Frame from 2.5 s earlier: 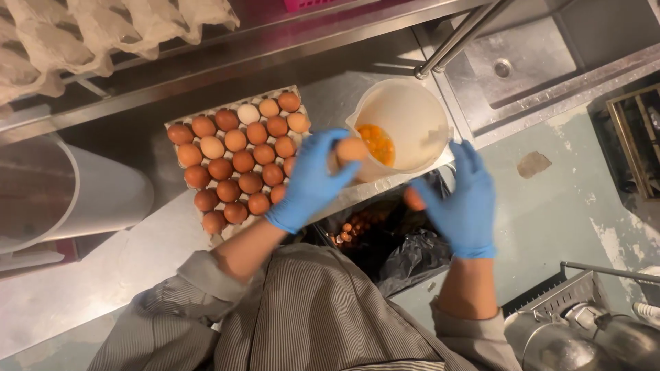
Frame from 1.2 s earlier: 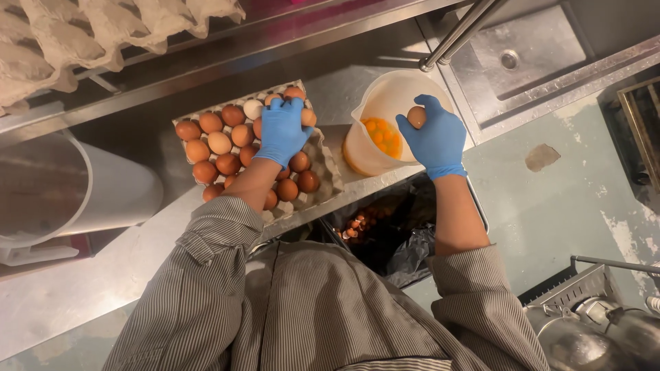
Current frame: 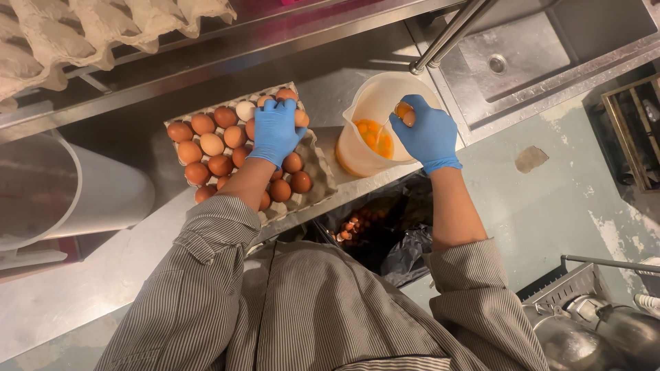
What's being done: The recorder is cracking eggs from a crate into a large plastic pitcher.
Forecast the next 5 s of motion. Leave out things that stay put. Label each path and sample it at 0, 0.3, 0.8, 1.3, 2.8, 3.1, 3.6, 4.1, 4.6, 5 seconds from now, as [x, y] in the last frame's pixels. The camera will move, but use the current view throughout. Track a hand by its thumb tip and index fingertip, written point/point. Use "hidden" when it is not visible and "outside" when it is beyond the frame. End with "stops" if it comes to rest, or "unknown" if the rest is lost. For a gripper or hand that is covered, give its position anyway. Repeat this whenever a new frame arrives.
light brown egg: [406, 113] [403, 122] [453, 136] hidden hidden hidden hidden hidden hidden hidden
light brown egg: [300, 118] [300, 118] [295, 118] [388, 182] hidden hidden hidden hidden hidden hidden
brown egg: [287, 96] [287, 96] [287, 96] [287, 96] [391, 186] [424, 162] [408, 128] [447, 190] hidden hidden
brown egg: [300, 181] [300, 181] [300, 181] [300, 181] [300, 181] [302, 184] [305, 188] [339, 176] [429, 168] [413, 130]
left hand: [303, 127]/[292, 109] [303, 127]/[292, 107] [303, 128]/[288, 112] [388, 198]/[374, 168] [384, 199]/[374, 169] [323, 195]/[311, 182] [306, 199]/[296, 179] [348, 195]/[332, 163] [320, 178]/[306, 157] [291, 172]/[286, 155]
right hand: [392, 115]/[403, 102] [413, 122]/[413, 116] [448, 141]/[459, 133] [375, 192]/[388, 160] [378, 192]/[393, 162] [410, 159]/[426, 143] [390, 127]/[409, 108] [422, 185]/[456, 148] [414, 166]/[429, 151] [396, 129]/[413, 113]

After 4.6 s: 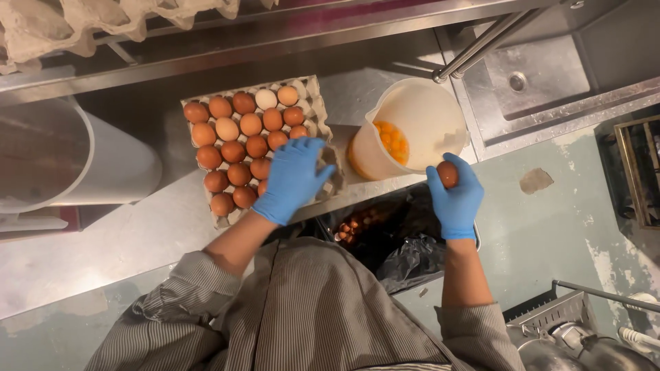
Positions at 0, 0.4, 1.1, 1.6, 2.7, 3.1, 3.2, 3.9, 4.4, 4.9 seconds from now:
brown egg: [447, 173] [435, 133] [393, 221] hidden hidden hidden hidden hidden hidden hidden
brown egg: [310, 155] [312, 157] [397, 168] [460, 170] [447, 129] [485, 165] [462, 190] hidden hidden hidden
brown egg: [299, 133] [299, 133] [299, 133] [299, 133] [310, 133] [318, 127] [352, 139] [456, 162] [470, 133] [392, 218]
brown egg: [294, 115] [294, 115] [294, 115] [294, 115] [294, 115] [294, 115] [294, 115] [294, 115] [300, 111] [410, 171]
left hand: [336, 170]/[324, 147] [305, 160]/[302, 142] [395, 183]/[380, 152] [315, 143]/[302, 125] [312, 144]/[303, 127] [325, 143]/[311, 119] [353, 157]/[343, 130] [304, 124]/[293, 103] [305, 124]/[294, 104] [408, 184]/[403, 142]
right hand: [431, 170]/[450, 156] [419, 130]/[438, 115] [395, 187]/[429, 146] [440, 162]/[464, 148] [426, 127]/[449, 115] [458, 157]/[489, 142] [442, 182]/[473, 154] [434, 160]/[454, 142] [453, 131]/[469, 124] [392, 184]/[415, 147]

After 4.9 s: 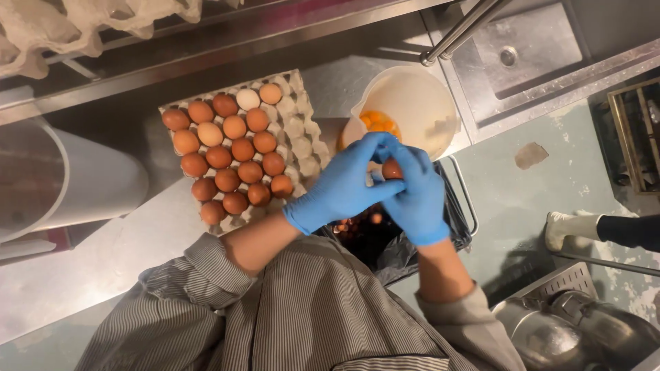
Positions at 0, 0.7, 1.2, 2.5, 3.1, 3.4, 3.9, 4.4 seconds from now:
brown egg: [392, 168] [436, 133] [448, 186] hidden hidden hidden hidden hidden
light brown egg: [270, 93] [276, 96] [289, 118] [450, 128] hidden hidden hidden hidden
brown egg: [282, 185] [282, 185] [282, 185] [274, 185] [436, 165] [437, 157] [470, 136] hidden
brown egg: [273, 164] [273, 164] [273, 164] [273, 164] [273, 164] [273, 164] [318, 174] [370, 186]
left hand: [392, 181]/[384, 137] [279, 106]/[271, 88] [298, 133]/[285, 103] [282, 196]/[268, 173] [342, 199]/[331, 166] [289, 183]/[272, 166] [269, 174]/[272, 156] [373, 201]/[362, 167]
right hand: [377, 181]/[397, 141] [414, 133]/[438, 119] [430, 179]/[466, 140] [427, 124]/[450, 116] [419, 159]/[437, 143] [415, 155]/[437, 139] [452, 133]/[470, 121] [374, 207]/[406, 163]

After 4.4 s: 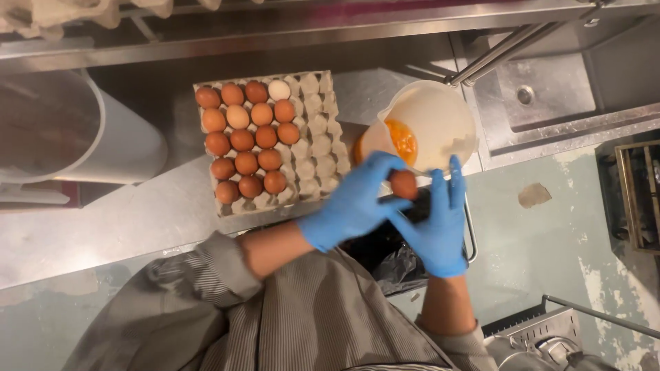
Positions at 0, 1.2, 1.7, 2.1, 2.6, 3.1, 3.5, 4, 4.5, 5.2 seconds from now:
brown egg: [403, 183] [490, 177] hidden hidden hidden hidden hidden hidden hidden hidden
brown egg: [288, 133] [320, 131] [469, 178] [470, 159] [476, 190] hidden hidden hidden hidden hidden
brown egg: [284, 110] [284, 110] [284, 110] [292, 111] [333, 112] [458, 171] [471, 176] [467, 138] hidden hidden
white egg: [278, 90] [278, 90] [278, 90] [278, 90] [278, 90] [278, 90] [294, 91] [301, 94] [384, 158] [454, 163]
brown egg: [274, 181] [274, 181] [274, 181] [274, 181] [274, 181] [274, 181] [274, 181] [274, 181] [274, 181] [308, 178]
left hand: [400, 200]/[395, 165] [319, 147]/[320, 118] [359, 142]/[357, 119] [294, 117]/[282, 101] [338, 130]/[329, 103] [349, 118]/[340, 94] [294, 101]/[293, 80] [305, 105]/[300, 80] [387, 170]/[382, 138] [279, 186]/[278, 178]
right hand: [397, 207]/[436, 169] [473, 169]/[495, 158] [447, 169]/[465, 158] [452, 150]/[475, 141] [457, 176]/[496, 152] [445, 168]/[460, 155] [456, 173]/[471, 161] [448, 134]/[470, 123] [410, 192]/[447, 149] [436, 156]/[457, 146]

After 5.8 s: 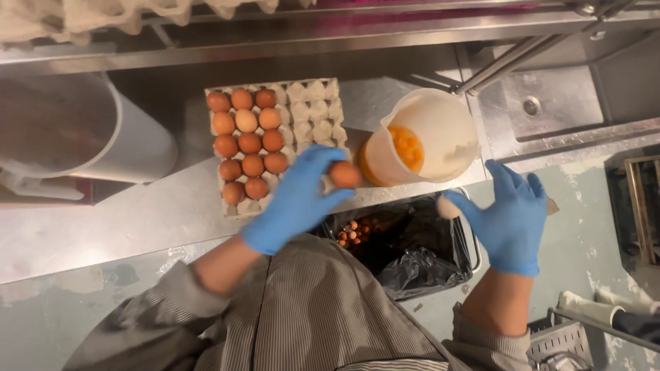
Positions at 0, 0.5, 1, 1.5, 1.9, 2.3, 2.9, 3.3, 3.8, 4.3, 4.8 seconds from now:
white egg: [449, 206] [361, 218] stops
brown egg: [344, 174] [452, 174] [452, 144] [509, 158] hidden hidden hidden hidden hidden hidden hidden
brown egg: [275, 162] [275, 162] [280, 163] [280, 152] [420, 188] [465, 174] [481, 146] hidden hidden hidden hidden
brown egg: [272, 140] [272, 140] [272, 140] [272, 140] [272, 140] [276, 140] [276, 132] [405, 176] [453, 174] [471, 146] [405, 227]
light brown egg: [269, 118] [269, 118] [269, 118] [269, 118] [269, 118] [269, 118] [269, 118] [269, 118] [269, 118] [272, 117] [300, 126]
left hand: [350, 197]/[342, 155] [335, 186]/[329, 152] [281, 172]/[274, 149] [284, 164]/[280, 141] [409, 196]/[409, 159] [276, 152]/[268, 132] [278, 144]/[271, 120] [399, 194]/[393, 156] [277, 136]/[267, 110] [266, 125]/[268, 114] [302, 139]/[298, 117]
right hand: [444, 192]/[485, 164] [443, 170]/[460, 160] [433, 139]/[458, 128] [479, 149]/[504, 147] [400, 194]/[422, 160] [445, 170]/[470, 158] [458, 140]/[486, 130] [398, 198]/[429, 160] [435, 171]/[455, 159] [455, 142]/[473, 137] [458, 208]/[498, 188]

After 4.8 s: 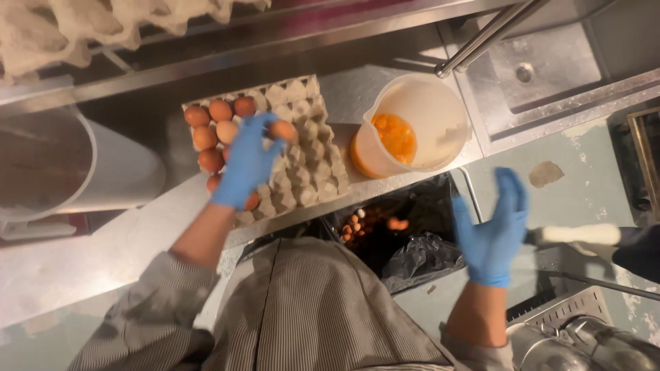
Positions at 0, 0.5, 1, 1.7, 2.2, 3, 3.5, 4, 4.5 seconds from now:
light brown egg: [283, 131] [445, 169] [451, 127] hidden hidden hidden hidden hidden hidden
dark brown egg: [244, 106] [244, 106] [256, 105] [407, 167] [479, 161] [467, 140] [401, 216] hidden hidden
brown egg: [250, 200] [250, 200] [250, 200] [250, 200] [250, 200] [249, 199] [352, 188] [445, 168] [428, 129]
left hand: [286, 144]/[279, 121] [309, 135]/[300, 111] [247, 111]/[247, 102] [372, 192]/[371, 165] [257, 210]/[248, 186] [255, 205]/[245, 188] [357, 198]/[350, 166] [294, 193]/[284, 174] [244, 182]/[239, 167]
right hand: [451, 198]/[490, 173] [433, 164]/[452, 150] [438, 125]/[453, 117] [397, 168]/[414, 147] [455, 153]/[476, 141] [446, 132]/[463, 118] [415, 201]/[438, 163] [432, 163]/[448, 150] [418, 126]/[434, 115]

